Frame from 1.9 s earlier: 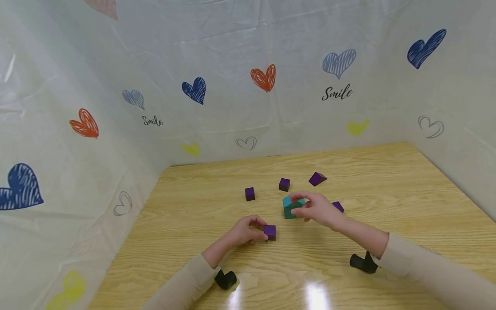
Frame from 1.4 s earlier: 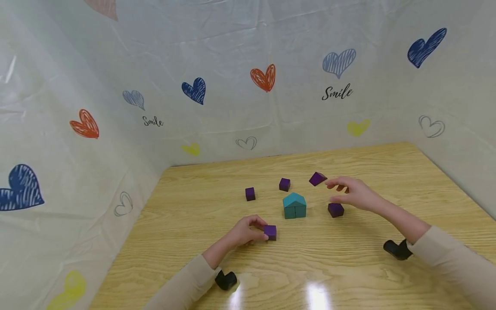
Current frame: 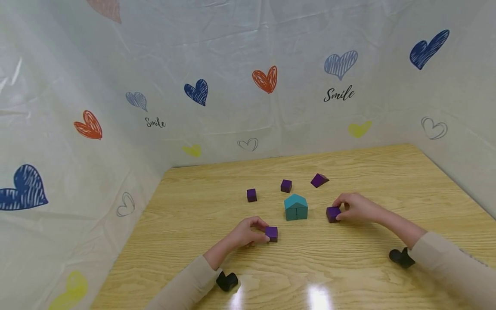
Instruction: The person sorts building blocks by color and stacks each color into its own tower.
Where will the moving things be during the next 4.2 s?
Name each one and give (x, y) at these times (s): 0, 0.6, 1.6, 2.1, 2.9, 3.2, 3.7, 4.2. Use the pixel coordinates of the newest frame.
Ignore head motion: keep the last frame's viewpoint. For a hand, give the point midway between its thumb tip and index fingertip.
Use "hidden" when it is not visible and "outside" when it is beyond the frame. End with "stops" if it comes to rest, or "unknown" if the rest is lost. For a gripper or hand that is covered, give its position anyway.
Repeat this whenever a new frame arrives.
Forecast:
purple cube block: (333, 214) (320, 222) (296, 229) (287, 231) (283, 233) stops
right hand: (335, 215) (321, 223) (296, 231) (287, 233) (282, 236) stops

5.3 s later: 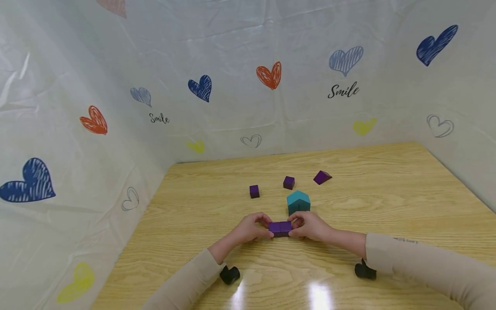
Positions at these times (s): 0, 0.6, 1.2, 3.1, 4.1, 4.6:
purple cube block: (254, 191) (254, 191) (254, 191) (256, 194) (270, 201) (280, 218)
left hand: (271, 231) (258, 208) (249, 191) (253, 195) (267, 203) (278, 219)

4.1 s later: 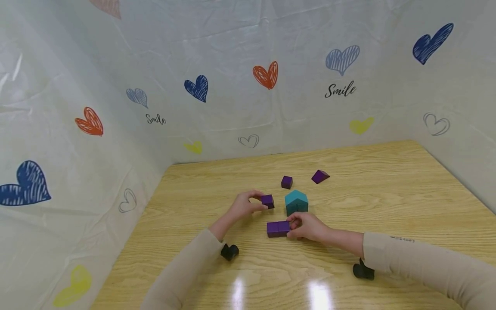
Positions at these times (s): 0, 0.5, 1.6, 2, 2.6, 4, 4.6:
purple cube block: (267, 201) (278, 218) (283, 223) stops
left hand: (265, 203) (276, 219) (280, 223) (280, 224) (280, 224) (282, 179) (285, 182)

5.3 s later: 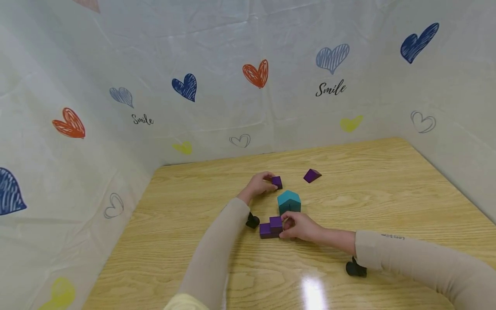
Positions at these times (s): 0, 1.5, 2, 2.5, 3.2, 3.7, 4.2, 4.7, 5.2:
purple cube block: (277, 183) (259, 215) (263, 224) stops
left hand: (275, 184) (257, 217) (261, 226) (262, 227) (259, 232) (260, 235) (261, 234) (259, 228) (258, 226)
right hand: (278, 232) (278, 232) (278, 232) (277, 232) (279, 231) (278, 232) (278, 232) (286, 233) (316, 177)

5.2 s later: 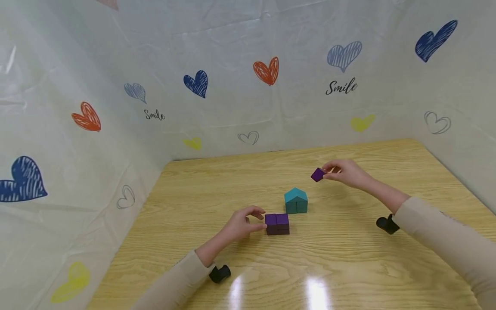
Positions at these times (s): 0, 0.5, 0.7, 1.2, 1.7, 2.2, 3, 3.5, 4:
purple triangular block: (319, 175) (319, 175) (318, 175) (318, 175) (317, 169) (298, 171) (275, 215) (276, 216) hidden
right hand: (324, 175) (320, 169) (319, 170) (320, 173) (319, 168) (299, 173) (275, 218) (275, 220) unknown

